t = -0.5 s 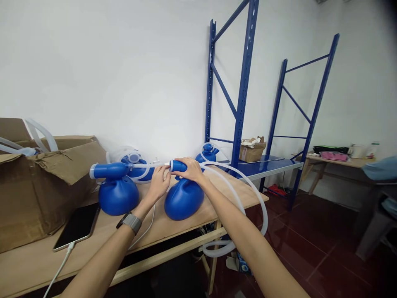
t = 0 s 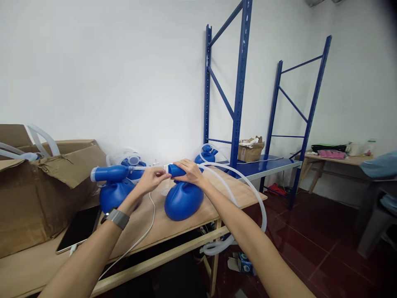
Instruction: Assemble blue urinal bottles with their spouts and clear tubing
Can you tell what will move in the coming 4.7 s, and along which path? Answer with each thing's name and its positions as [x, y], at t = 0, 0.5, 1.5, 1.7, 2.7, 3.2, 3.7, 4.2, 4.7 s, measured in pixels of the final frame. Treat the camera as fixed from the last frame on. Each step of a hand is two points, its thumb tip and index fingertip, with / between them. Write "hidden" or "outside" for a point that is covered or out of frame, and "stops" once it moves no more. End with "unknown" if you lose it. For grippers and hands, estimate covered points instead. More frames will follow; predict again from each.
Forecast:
blue urinal bottle: [183, 200] [183, 200] [181, 198] [181, 198] [184, 194] [200, 186] stops
blue spout: [178, 170] [177, 169] [163, 179] [162, 178] [161, 174] [173, 185] [178, 199] [184, 219] [183, 191]
clear tubing: [257, 195] [257, 195] [257, 195] [257, 195] [257, 195] [257, 195] [257, 195] [251, 181] [265, 193]
translucent white ring: [167, 170] [163, 192] [159, 201] [159, 201] [159, 201] hidden hidden hidden hidden
left hand: [170, 173]/[164, 179] [166, 194]/[165, 184] [165, 179]/[161, 173] [164, 177]/[160, 172] [163, 175]/[158, 168] [169, 176]/[168, 178] [181, 175]/[174, 191] [177, 168]/[175, 180] [186, 181]/[184, 181]
right hand: [172, 177]/[172, 164] [171, 176]/[173, 161] [177, 169]/[174, 173] [176, 168]/[173, 172] [175, 165]/[173, 167] [177, 181]/[179, 171] unknown

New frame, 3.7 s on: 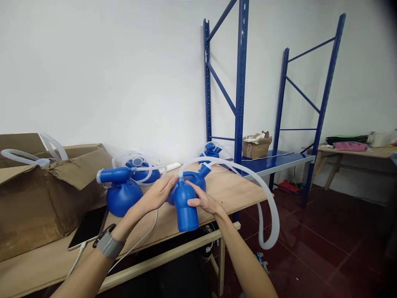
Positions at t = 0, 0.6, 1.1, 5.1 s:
blue urinal bottle: [194, 183] [194, 183] [194, 183] [193, 204]
blue spout: [179, 199] [185, 218] [183, 191] [157, 195]
clear tubing: [264, 186] [249, 180] [266, 192] [265, 165]
left hand: [180, 175]/[173, 190] [176, 168]/[176, 180] [186, 180]/[185, 181] [205, 181]/[203, 166]

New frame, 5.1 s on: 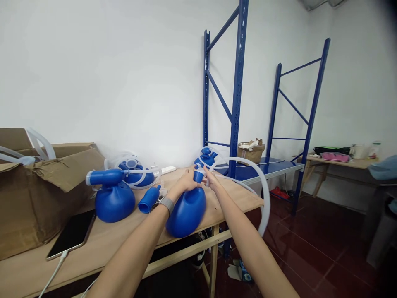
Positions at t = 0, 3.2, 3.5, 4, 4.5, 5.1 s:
blue urinal bottle: [187, 210] [184, 217] [184, 217] [184, 218] [192, 213] [195, 199]
clear tubing: [259, 172] [198, 156] [202, 155] [195, 157] stops
translucent white ring: [199, 170] [188, 172] [189, 171] [189, 172] [186, 170] [173, 184]
left hand: [200, 186]/[199, 171] [190, 186]/[185, 170] [190, 186]/[185, 171] [191, 185]/[185, 171] [189, 178]/[183, 170] [180, 181]/[168, 187]
right hand: [203, 163]/[202, 171] [204, 164]/[203, 157] [201, 175]/[199, 172] [198, 181]/[199, 171] [184, 209]/[185, 181] [178, 194]/[186, 182]

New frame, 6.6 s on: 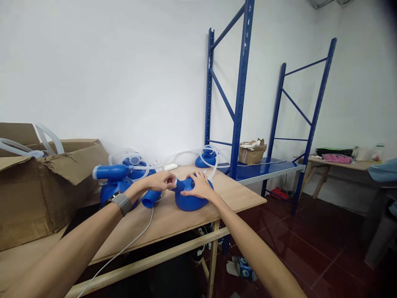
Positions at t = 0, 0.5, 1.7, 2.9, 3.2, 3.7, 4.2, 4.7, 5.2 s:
left hand: [174, 186]/[170, 186] [173, 187]/[171, 188] [170, 191]/[170, 190] [171, 193]/[169, 191] [165, 191]/[170, 190] [166, 193]/[169, 192] [167, 193]/[168, 193] [168, 196]/[169, 195] [170, 196]/[168, 195]

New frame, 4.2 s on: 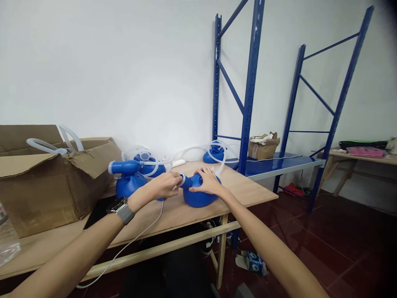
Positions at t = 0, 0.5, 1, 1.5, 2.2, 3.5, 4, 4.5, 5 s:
blue urinal bottle: [200, 192] [200, 193] [198, 194] [199, 194] [198, 193] [198, 194] [200, 194] [200, 182] [200, 182]
blue spout: [161, 199] [161, 199] [161, 199] [161, 199] [161, 199] [161, 199] [161, 199] [157, 192] [157, 189]
translucent white ring: [182, 180] [183, 181] [182, 183] [182, 183] [182, 183] [181, 183] [166, 181] [156, 193] [155, 189]
left hand: [175, 188]/[176, 187] [177, 190]/[177, 189] [178, 190]/[177, 190] [178, 192]/[177, 191] [175, 191]/[179, 190] [171, 186]/[172, 190] [159, 190]/[159, 188] [158, 194]/[157, 187] [158, 192]/[157, 183]
right hand: [189, 189]/[194, 176] [189, 191]/[193, 177] [188, 193]/[192, 178] [188, 193]/[192, 178] [188, 192]/[192, 178] [189, 194]/[192, 178] [193, 193]/[193, 178] [168, 193]/[157, 183] [160, 195]/[159, 181]

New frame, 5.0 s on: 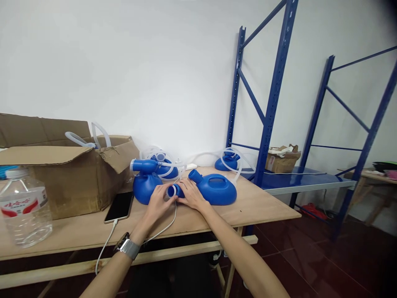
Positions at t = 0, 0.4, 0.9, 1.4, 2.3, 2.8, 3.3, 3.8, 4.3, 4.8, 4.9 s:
blue urinal bottle: [216, 190] [216, 190] [216, 190] [216, 190] [216, 190] [216, 190] [216, 190] [216, 190] [216, 190] [213, 200] [213, 201]
blue spout: [176, 191] [178, 189] [179, 191] [180, 191] [184, 191] [168, 184] [169, 208] [177, 206] stops
translucent white ring: hidden hidden hidden hidden hidden hidden [184, 203] [188, 195] [184, 173] [191, 180] [191, 182]
translucent white ring: [171, 191] [172, 190] [171, 191] [172, 191] [179, 188] [163, 172] hidden hidden hidden hidden hidden
left hand: [174, 194]/[174, 185] [175, 195]/[174, 185] [176, 195]/[172, 185] [176, 194]/[172, 185] [180, 195]/[179, 180] [170, 189]/[159, 168] [174, 199]/[180, 191] [195, 203]/[201, 192] [189, 174]/[188, 168] [194, 178]/[195, 176] [194, 179]/[196, 178]
right hand: [175, 198]/[174, 183] [174, 196]/[172, 182] [173, 197]/[173, 184] [173, 198]/[173, 183] [177, 198]/[177, 180] [176, 194]/[171, 188] [189, 207]/[187, 203] [191, 201]/[190, 201] [212, 183]/[213, 173] [211, 188]/[211, 179] [211, 189]/[211, 179]

